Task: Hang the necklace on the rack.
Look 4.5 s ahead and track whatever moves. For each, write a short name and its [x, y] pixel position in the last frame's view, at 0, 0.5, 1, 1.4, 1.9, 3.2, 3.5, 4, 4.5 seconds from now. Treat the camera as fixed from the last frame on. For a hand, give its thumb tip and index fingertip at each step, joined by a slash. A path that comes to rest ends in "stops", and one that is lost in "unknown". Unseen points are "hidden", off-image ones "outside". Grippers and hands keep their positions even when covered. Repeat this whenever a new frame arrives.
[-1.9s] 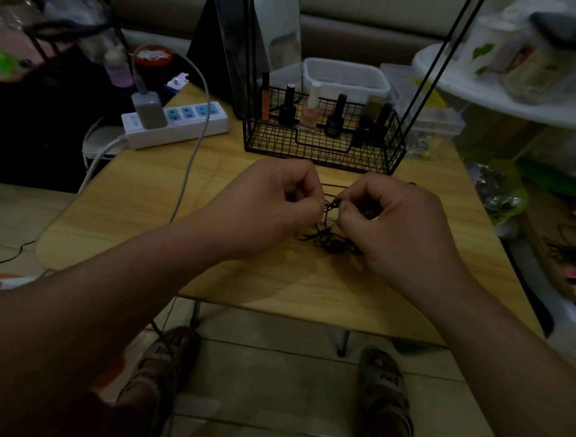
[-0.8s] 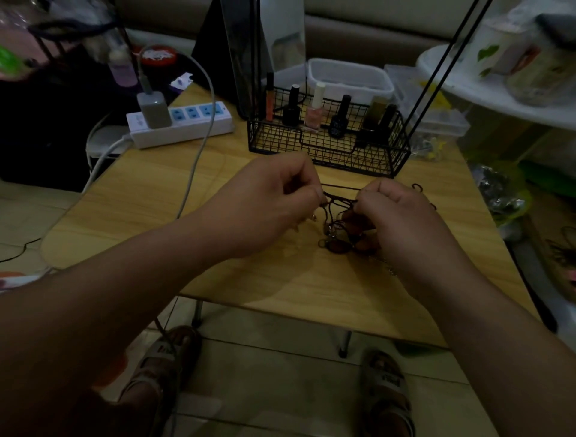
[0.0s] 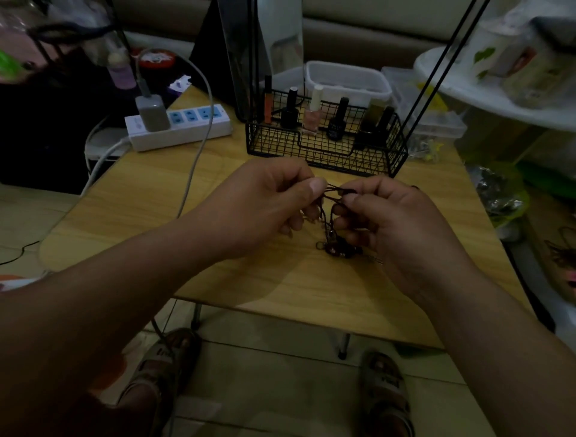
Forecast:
black cord necklace with silver charm: [330, 211] [328, 207] [328, 211] [322, 206] [322, 208] [312, 183] [358, 190] [358, 185] [355, 200]
left hand: [316, 184]/[315, 203] [317, 186]/[313, 190] [316, 183]/[317, 202] [300, 169]/[296, 183] [308, 179]/[311, 189] [254, 81]/[251, 80] [291, 174]/[299, 169] [270, 107]/[303, 188] [328, 219]/[342, 173]
right hand: [346, 198]/[338, 192] [351, 197]/[346, 200] [349, 199]/[341, 210] [351, 202]/[346, 213] [375, 190]/[362, 192] [355, 196]/[346, 218] [420, 175]/[425, 193] [426, 174]/[446, 197] [380, 177]/[364, 193]

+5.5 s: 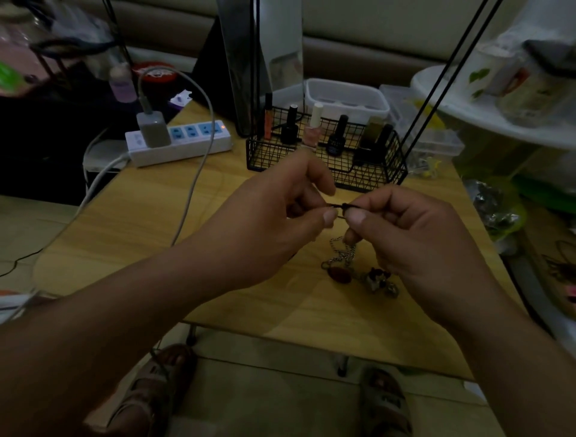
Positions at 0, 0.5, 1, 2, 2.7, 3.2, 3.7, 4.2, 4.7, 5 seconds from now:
black cord necklace with silver charm: [345, 211] [338, 204] [329, 200] [320, 240] [315, 247] [325, 242] [324, 244] [325, 246] [330, 239] [331, 234]
left hand: [331, 218]/[330, 202] [336, 209]/[335, 212] [322, 199]/[322, 203] [321, 214]/[314, 218] [320, 227]/[315, 224] [326, 225]/[323, 223] [322, 217]/[319, 224] [333, 222]/[324, 226] [331, 206]/[324, 212] [336, 207]/[332, 207]
right hand: [355, 212]/[350, 215] [345, 207]/[342, 209] [352, 199]/[340, 207] [327, 217]/[330, 222] [325, 229]/[327, 231] [338, 220]/[338, 223] [333, 221]/[338, 222] [339, 223]/[335, 223] [344, 204]/[339, 212] [349, 201]/[341, 208]

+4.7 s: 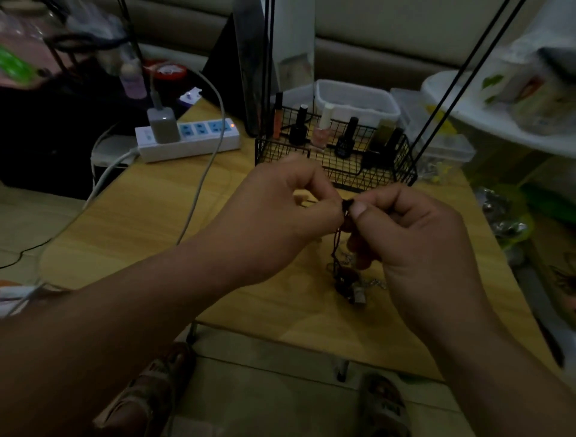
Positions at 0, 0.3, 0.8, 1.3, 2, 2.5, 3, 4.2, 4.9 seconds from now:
black cord necklace with silver charm: [339, 241] [341, 237] [344, 239] [349, 241] [338, 247] [331, 248] [335, 240] [321, 213] [340, 198]
left hand: [341, 209]/[334, 214] [346, 209]/[343, 209] [353, 198]/[347, 204] [350, 201]/[350, 208] [349, 212]/[349, 212] [345, 210]/[349, 192] [328, 191]/[335, 208] [269, 95]/[305, 172] [236, 63]/[262, 139]
right hand: [354, 207]/[350, 214] [360, 204]/[352, 211] [362, 203]/[357, 208] [373, 207]/[363, 216] [359, 205]/[353, 215] [360, 206]/[345, 221] [356, 212]/[344, 227] [356, 228]/[344, 243] [398, 210]/[389, 217]

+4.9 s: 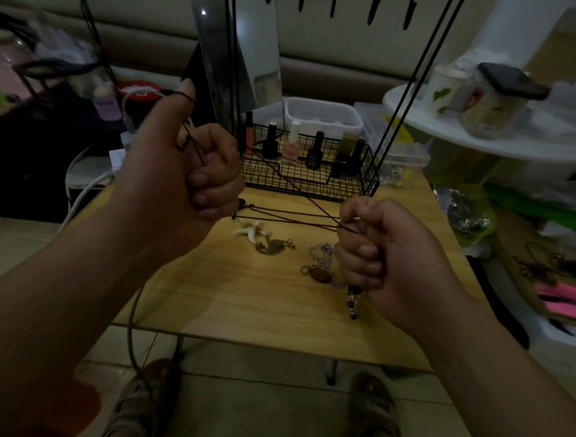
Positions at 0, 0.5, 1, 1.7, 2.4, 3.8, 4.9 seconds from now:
black cord necklace with silver charm: [301, 207] [293, 236] [294, 231] [316, 227] [327, 223] [316, 237] [313, 240]
left hand: [198, 93]/[226, 159] [196, 97]/[213, 148] [195, 108]/[198, 146] [208, 129]/[211, 165] [238, 137]/[264, 185] [227, 182]/[227, 187] [233, 211]/[224, 215]
right hand: [356, 215]/[347, 221] [337, 224]/[304, 250] [343, 215]/[326, 279] [383, 248]/[369, 244] [396, 218]/[388, 220] [393, 233]/[386, 241] [391, 240]/[398, 238]

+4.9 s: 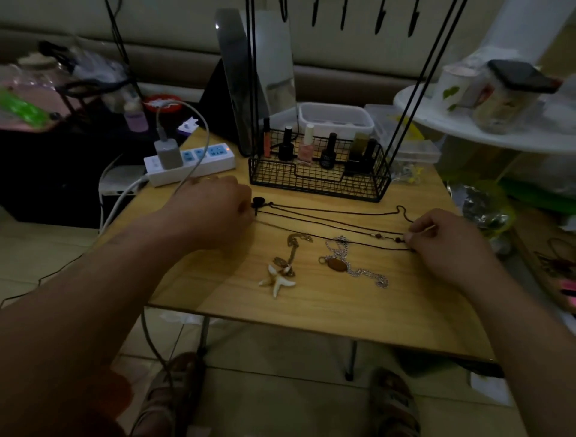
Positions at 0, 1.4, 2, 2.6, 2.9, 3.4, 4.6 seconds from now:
gold chain necklace with white starfish pendant: [283, 269] [273, 184] [278, 193] [274, 188] [283, 198] [312, 231] [317, 251]
left hand: [254, 208]/[246, 212] [276, 188]/[282, 189] [255, 177]/[253, 171] [287, 154]/[284, 179] [296, 166]/[298, 173] [327, 225]/[323, 227] [326, 236]/[336, 234]
right hand: [404, 232]/[410, 230] [300, 248]/[301, 244] [358, 203]/[331, 211] [299, 248]/[286, 218] [320, 213]/[311, 217] [333, 216]/[330, 216] [362, 181]/[363, 215]

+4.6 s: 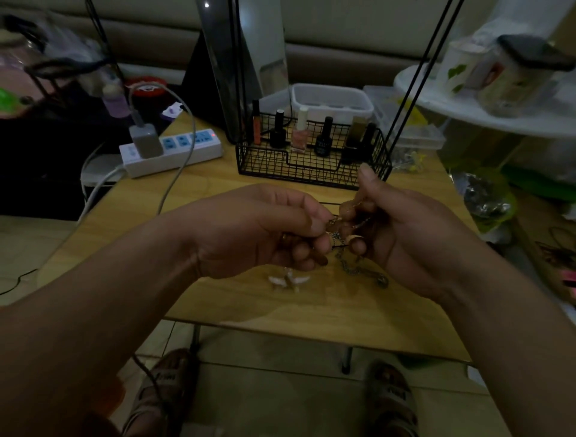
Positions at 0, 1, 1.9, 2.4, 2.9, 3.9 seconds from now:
gold chain necklace with white starfish pendant: [311, 250] [301, 244] [308, 245] [317, 251] [295, 256] [309, 216]
left hand: [320, 234]/[332, 232] [319, 221]/[316, 221] [311, 228]/[313, 233] [313, 243]/[305, 248] [308, 221]/[309, 229] [300, 221]/[296, 214]
right hand: [362, 171]/[363, 209] [332, 211]/[326, 221] [322, 232]/[321, 236] [319, 237]/[318, 244] [315, 229]/[320, 223] [322, 211]/[312, 219]

